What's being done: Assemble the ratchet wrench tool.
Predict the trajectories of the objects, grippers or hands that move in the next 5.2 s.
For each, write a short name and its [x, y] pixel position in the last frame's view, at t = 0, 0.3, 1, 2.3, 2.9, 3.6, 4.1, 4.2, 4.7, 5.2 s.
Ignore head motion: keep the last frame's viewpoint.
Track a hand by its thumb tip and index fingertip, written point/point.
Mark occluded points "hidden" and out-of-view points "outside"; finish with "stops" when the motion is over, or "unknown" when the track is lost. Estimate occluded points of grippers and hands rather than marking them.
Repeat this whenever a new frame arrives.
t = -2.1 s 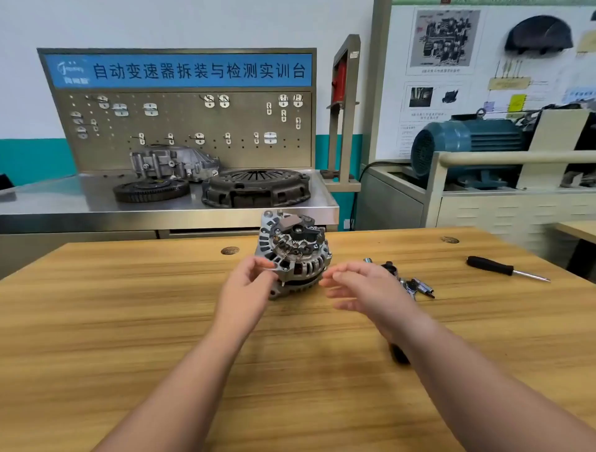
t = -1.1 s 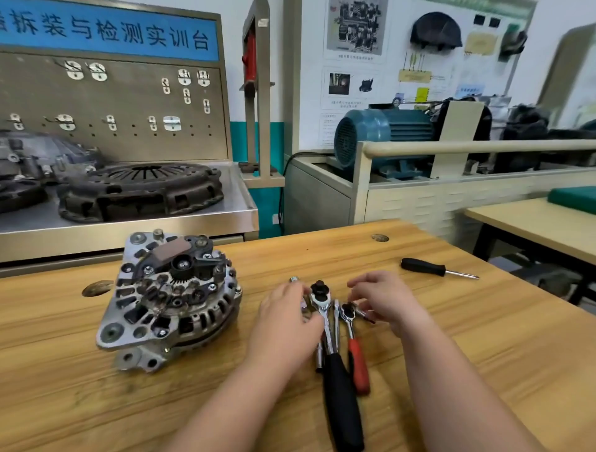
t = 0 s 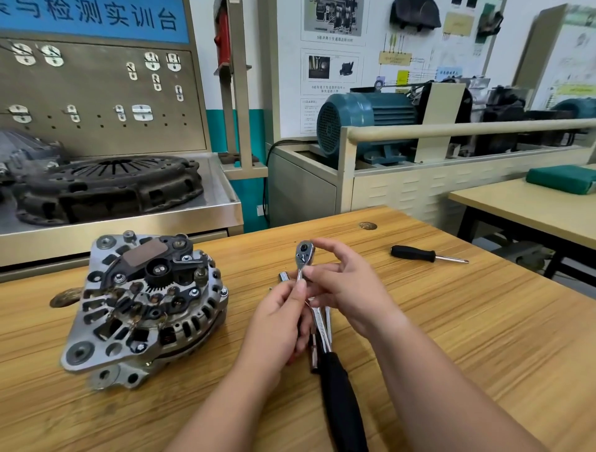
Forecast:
red-handled ratchet wrench: [302, 275] [273, 269] [273, 266] [269, 317] [274, 325] [271, 335] [279, 322] [279, 317] [367, 282] [391, 278]
chrome extension bar: [329, 324] [329, 324] [329, 324] [331, 263] [303, 268] [295, 277] [322, 255] [326, 252] [351, 232] [372, 224]
long chrome deep socket: [314, 357] [314, 357] [314, 357] [314, 357] [314, 357] [314, 357] [314, 357] [314, 357] [314, 357] [313, 341]
left hand: [301, 279]/[318, 290] [273, 272]/[293, 282] [275, 276]/[286, 263] [279, 261]/[276, 313] [270, 257]/[280, 308] [277, 266]/[277, 317] [284, 260]/[309, 299] [285, 268]/[302, 300] [290, 284]/[305, 286] [314, 345]/[294, 363]
right hand: [305, 267]/[310, 240] [342, 273]/[334, 267] [328, 309]/[320, 310] [331, 251]/[322, 240] [295, 275]/[284, 256] [291, 281]/[282, 264] [300, 269]/[285, 268] [298, 269]/[281, 263] [386, 227]/[372, 227] [415, 227]/[408, 227]

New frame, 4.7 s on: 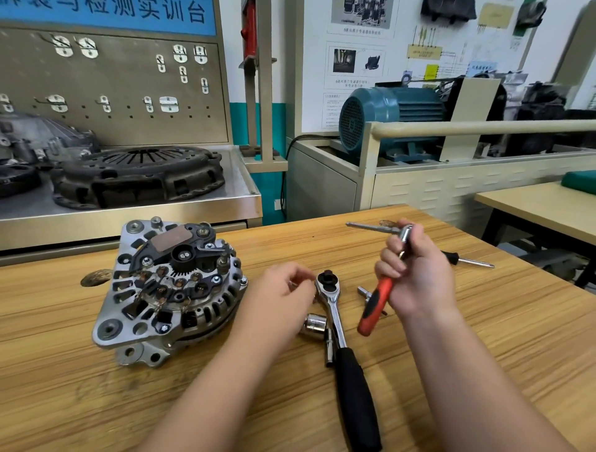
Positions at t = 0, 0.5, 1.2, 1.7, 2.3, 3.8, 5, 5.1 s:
red-handled ratchet wrench: [386, 280] [412, 277] [406, 282] [379, 304] [378, 303] [396, 293] [393, 301] [391, 301]
chrome extension bar: [374, 227] [396, 220] [379, 220] [343, 231] [344, 232] [373, 221] [349, 230] [348, 231]
small screwdriver bit socket: hidden [292, 285] [292, 285] [292, 285] [292, 285] [297, 285] [300, 232] [299, 232]
long chrome deep socket: [330, 349] [329, 335] [320, 329] [306, 266] hidden [301, 340] stops
left hand: [309, 277]/[324, 280] [330, 339]/[309, 355] [321, 337]/[323, 343] [311, 277]/[307, 264] [285, 312]/[292, 302] [294, 290]/[296, 276] [300, 238]/[311, 225] [297, 237]/[309, 225]
right hand: [410, 225]/[396, 224] [441, 226]/[433, 226] [429, 221]/[422, 224] [386, 223]/[371, 231] [381, 224]/[373, 231] [405, 221]/[399, 225] [384, 232]/[366, 227] [382, 235]/[366, 229]

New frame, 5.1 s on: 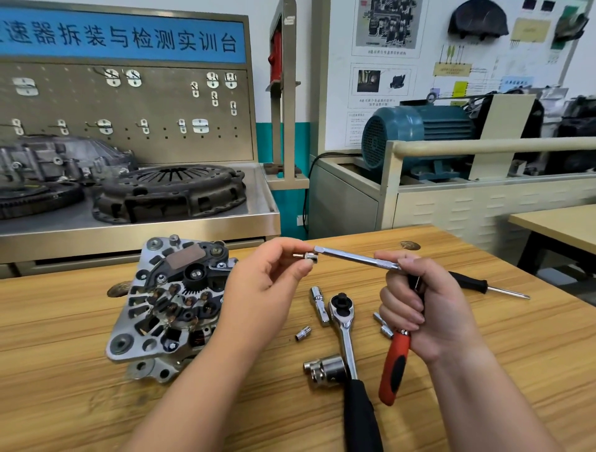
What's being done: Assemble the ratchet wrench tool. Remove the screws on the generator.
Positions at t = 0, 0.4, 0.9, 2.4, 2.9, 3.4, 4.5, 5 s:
silver alternator (generator): [173, 304] [173, 304] [173, 304] [196, 293] [195, 291] [178, 309] [171, 309] [193, 307]
red-handled ratchet wrench: [402, 334] [401, 338] [396, 345] [272, 275] [218, 197] [172, 179] hidden hidden
chrome extension bar: [357, 257] [351, 263] [337, 274] [182, 249] [184, 246] [170, 234] [127, 245] [138, 246]
small screwdriver bit socket: [306, 256] [300, 257] [295, 271] [150, 274] [156, 273] [154, 269] [113, 279] [128, 275]
left hand: [306, 261]/[316, 250] [300, 260]/[308, 252] [295, 273]/[303, 271] [162, 310]/[133, 277] [162, 310]/[130, 276] [141, 274]/[142, 252] [115, 244]/[152, 238] [135, 266]/[130, 243]
right hand: [395, 262]/[377, 256] [388, 267]/[370, 263] [377, 273]/[361, 271] [204, 218]/[199, 233] [193, 212]/[199, 224] [164, 191]/[174, 200] [95, 191]/[129, 204] [134, 197]/[142, 200]

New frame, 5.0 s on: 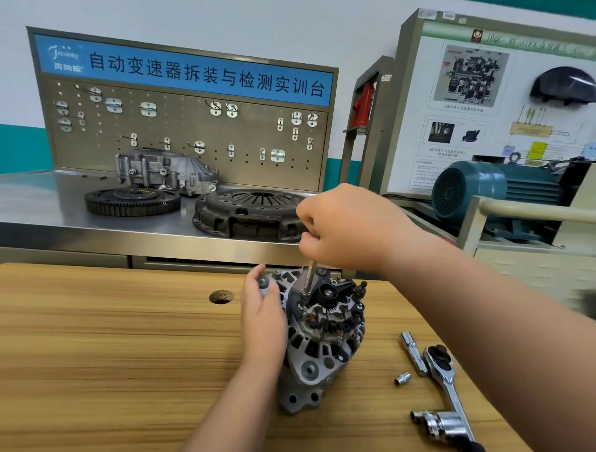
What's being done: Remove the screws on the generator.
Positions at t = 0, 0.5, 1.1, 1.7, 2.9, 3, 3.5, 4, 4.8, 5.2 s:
silver alternator (generator): [317, 331] [330, 334] [340, 350] [338, 342] stops
red-handled ratchet wrench: hidden [387, 231] [399, 230] [403, 226] [477, 261] [477, 261] [472, 254] [451, 245] [417, 232] [417, 234]
chrome extension bar: [310, 272] [364, 273] [377, 270] [379, 261] [367, 275] [368, 275] [362, 277] [385, 265] [389, 266] [390, 265]
small screwdriver bit socket: [304, 296] [349, 299] [361, 297] [360, 293] hidden hidden hidden hidden hidden hidden
left hand: [273, 284]/[268, 262] [305, 314]/[277, 276] [365, 299]/[349, 298] [364, 300]/[347, 302] [364, 297]/[351, 299] [365, 297]/[353, 299] [362, 294]/[351, 300] [361, 299]/[352, 310] [363, 292]/[361, 308] [358, 293]/[356, 311]
right hand: [309, 229]/[325, 235] [363, 236]/[387, 242] [366, 226]/[397, 238] [365, 213]/[395, 236] [394, 202]/[387, 237] [394, 207]/[391, 243] [372, 204]/[387, 222] [394, 215]/[384, 237] [405, 224]/[400, 225] [419, 232]/[413, 286]

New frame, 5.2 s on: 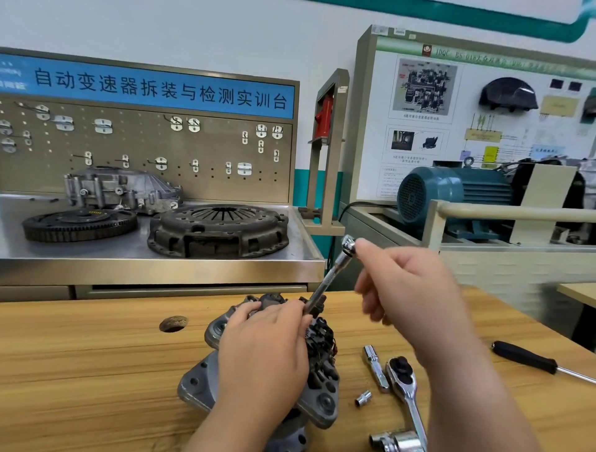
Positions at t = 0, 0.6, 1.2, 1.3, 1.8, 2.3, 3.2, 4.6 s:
red-handled ratchet wrench: [352, 246] [404, 283] [403, 279] [399, 272] [405, 282] [407, 281] [385, 258] [369, 247]
right hand: [352, 244]/[352, 301] [361, 243]/[345, 215] [355, 244]/[352, 217] [360, 244]/[343, 214] [357, 243]/[352, 221] [360, 243]/[355, 216] [362, 245]/[339, 219] [365, 242]/[340, 232]

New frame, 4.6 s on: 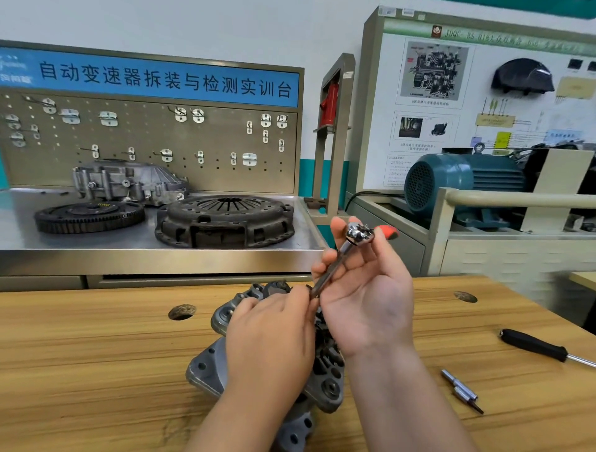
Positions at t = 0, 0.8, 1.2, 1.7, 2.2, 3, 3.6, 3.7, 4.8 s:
red-handled ratchet wrench: [374, 233] [409, 261] [382, 236] [407, 260] [409, 259] [366, 230] [377, 235] [365, 234] [343, 212]
left hand: [305, 295]/[300, 318] [305, 291]/[300, 318] [309, 293]/[304, 316] [307, 294]/[300, 316] [309, 297]/[302, 315] [312, 297]/[303, 317] stops
right hand: [370, 228]/[345, 218] [362, 233]/[360, 209] [376, 234]/[345, 215] [368, 229]/[358, 209] [363, 234]/[359, 218] [364, 221]/[345, 212] [366, 225]/[344, 230] [368, 224]/[343, 233] [356, 227]/[344, 248]

